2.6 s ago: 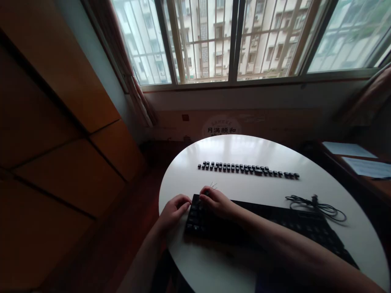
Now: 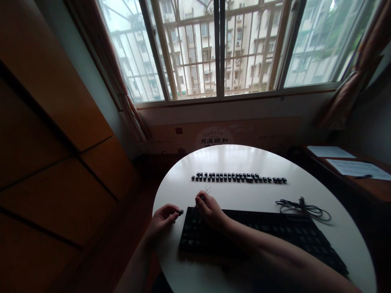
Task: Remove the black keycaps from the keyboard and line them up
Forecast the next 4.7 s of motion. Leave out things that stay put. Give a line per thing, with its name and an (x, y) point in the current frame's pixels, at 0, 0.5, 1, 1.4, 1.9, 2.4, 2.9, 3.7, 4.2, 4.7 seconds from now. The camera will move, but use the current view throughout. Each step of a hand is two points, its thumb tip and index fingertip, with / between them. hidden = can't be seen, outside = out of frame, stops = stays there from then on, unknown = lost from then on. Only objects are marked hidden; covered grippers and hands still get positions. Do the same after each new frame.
wire keycap puller: (202, 200) (202, 197) (200, 200) (200, 200) (200, 200) (199, 199) (202, 198) (199, 206) (194, 214) (193, 214)
wider black keycap: (181, 212) (187, 181) (189, 181) stops
left hand: (179, 214)/(178, 213) (187, 182)/(186, 180) (188, 182)/(189, 179) (188, 183)/(190, 178) (189, 183)/(191, 178) (189, 183)/(191, 179) (188, 180)/(188, 177) (172, 173)/(174, 181) (179, 179)/(178, 176) (181, 169)/(176, 167)
right hand: (196, 199)/(197, 205) (196, 195)/(198, 203) (194, 200)/(197, 206) (193, 201)/(196, 207) (193, 202)/(195, 207) (193, 202)/(195, 207) (195, 200)/(198, 205) (193, 211)/(196, 214) (191, 224)/(192, 223) (190, 223)/(190, 221)

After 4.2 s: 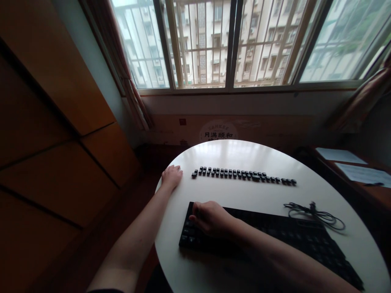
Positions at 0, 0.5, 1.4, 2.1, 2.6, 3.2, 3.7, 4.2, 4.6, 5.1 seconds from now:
wire keycap puller: (197, 210) (195, 210) (196, 210) (197, 210) (200, 211) (208, 199) (219, 183) stops
black keycap: hidden hidden hidden hidden hidden hidden (204, 181) (211, 171) (210, 172) (195, 151)
left hand: (181, 171)/(180, 168) (183, 161)/(178, 159) (167, 157)/(175, 152) (165, 158)/(173, 156) (165, 159)/(174, 156) (165, 159)/(174, 154) (181, 148)/(183, 152) (212, 172)/(213, 172) (209, 175)/(212, 175) (199, 149)/(198, 151)
right hand: (193, 220)/(193, 219) (192, 219)/(192, 217) (190, 221)/(194, 219) (191, 218)/(193, 215) (193, 218)/(196, 217) (200, 200)/(203, 205) (214, 181)/(216, 183) (216, 181)/(218, 179) stops

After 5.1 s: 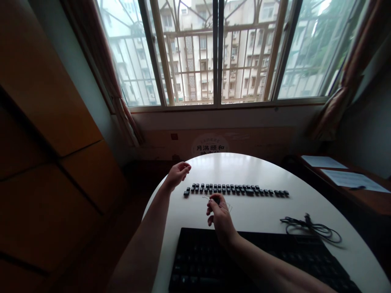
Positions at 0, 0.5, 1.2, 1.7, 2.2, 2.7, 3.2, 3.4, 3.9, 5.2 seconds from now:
wire keycap puller: (216, 201) (214, 203) (213, 205) (212, 205) (212, 205) (212, 206) (211, 206) (211, 206) (211, 205) (200, 223)
black keycap: (188, 169) (187, 175) (192, 189) (194, 194) stops
left hand: (191, 167)/(190, 169) (189, 174)/(190, 174) (192, 193)/(195, 189) (192, 198)/(196, 197) (192, 198)/(196, 196) (191, 196)/(196, 194) (189, 192)/(191, 190) (190, 196)/(194, 194) (190, 196)/(193, 194) (181, 172)/(180, 181)
right hand: (209, 201)/(211, 200) (207, 205)/(209, 202) (207, 207)/(207, 204) (206, 207)/(206, 205) (206, 208)/(206, 205) (205, 208)/(206, 206) (205, 209)/(206, 207) (205, 209)/(205, 208) (205, 209)/(205, 207) (191, 228)/(197, 234)

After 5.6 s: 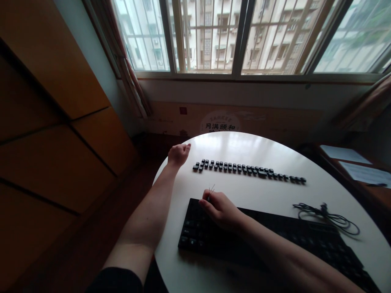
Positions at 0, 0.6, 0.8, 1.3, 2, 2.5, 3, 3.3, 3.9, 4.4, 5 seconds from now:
wire keycap puller: (208, 198) (204, 207) (202, 211) (205, 206) (227, 181) (231, 175) (229, 174) (229, 175) stops
black keycap: hidden hidden hidden hidden (221, 181) (230, 162) (227, 161) (216, 156) (209, 152) (211, 163) (209, 167)
left hand: (190, 145)/(187, 154) (190, 145)/(188, 155) (190, 145)/(188, 155) (189, 146)/(187, 156) (200, 149)/(193, 158) (219, 169)/(219, 171) (213, 168)/(216, 168) (206, 159)/(211, 160) (204, 155)/(202, 152) (205, 169)/(208, 168) (203, 173)/(207, 170)
right hand: (200, 203)/(205, 208) (199, 213)/(203, 218) (197, 215)/(203, 222) (199, 209)/(204, 218) (223, 176)/(220, 184) (225, 171)/(223, 171) (224, 171)/(220, 169) (224, 171)/(219, 169) stops

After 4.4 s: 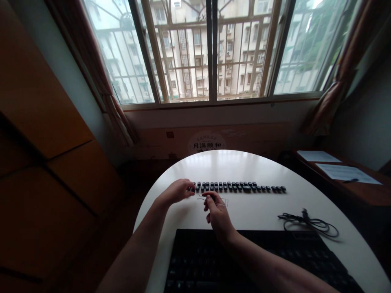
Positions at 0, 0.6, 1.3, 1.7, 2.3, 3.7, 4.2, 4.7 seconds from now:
wire keycap puller: (212, 199) (212, 200) (212, 201) (212, 200) (212, 200) (252, 175) (251, 202) (232, 232)
right hand: (206, 196)/(203, 196) (206, 196)/(204, 196) (206, 197)/(203, 197) (206, 197)/(203, 197) (206, 197)/(203, 197) (241, 181)/(237, 166) (239, 209)/(233, 208) (230, 241)/(231, 246)

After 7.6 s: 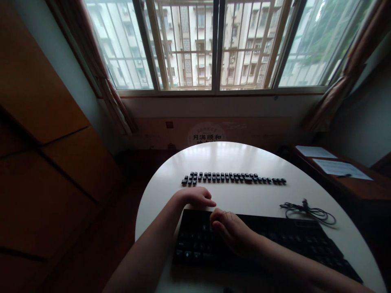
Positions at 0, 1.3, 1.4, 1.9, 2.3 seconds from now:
wire keycap puller: (219, 221) (230, 206) (231, 203) (235, 198) (237, 196)
black keycap: hidden (210, 205) (213, 202) (215, 196) (218, 200)
left hand: (216, 207)/(204, 207) (220, 201)/(207, 207) (222, 195)/(212, 206) (220, 196)/(211, 201) (225, 202)/(216, 206)
right hand: (212, 224)/(214, 228) (225, 206)/(223, 211) (226, 202)/(224, 207) (232, 195)/(230, 200) (239, 197)/(233, 199)

